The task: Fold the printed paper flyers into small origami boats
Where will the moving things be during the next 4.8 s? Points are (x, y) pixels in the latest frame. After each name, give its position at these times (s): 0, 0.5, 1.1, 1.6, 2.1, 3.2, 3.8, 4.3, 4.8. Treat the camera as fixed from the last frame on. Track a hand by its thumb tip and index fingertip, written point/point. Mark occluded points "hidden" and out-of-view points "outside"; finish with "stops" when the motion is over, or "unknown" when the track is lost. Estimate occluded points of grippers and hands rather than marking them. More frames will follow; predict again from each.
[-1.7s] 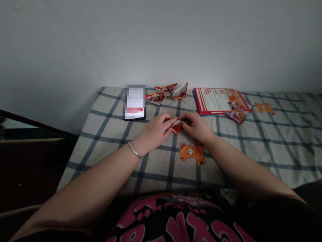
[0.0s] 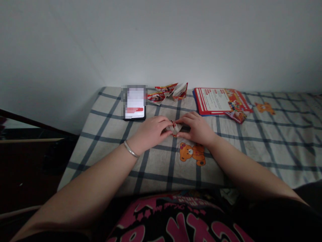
left hand: (171, 132)/(172, 126) (170, 130)/(174, 122) (170, 131)/(173, 126) (171, 132)/(176, 127) (170, 132)/(172, 131) (169, 126)/(170, 123) (173, 123)/(172, 123) (175, 126)/(173, 127) (170, 125)/(170, 127)
right hand: (174, 137)/(175, 124) (179, 127)/(176, 121) (183, 125)/(178, 126) (181, 128)/(177, 127) (176, 134)/(177, 124) (173, 137)/(175, 125) (177, 126)/(178, 126) (178, 127)/(177, 127) (181, 127)/(182, 128)

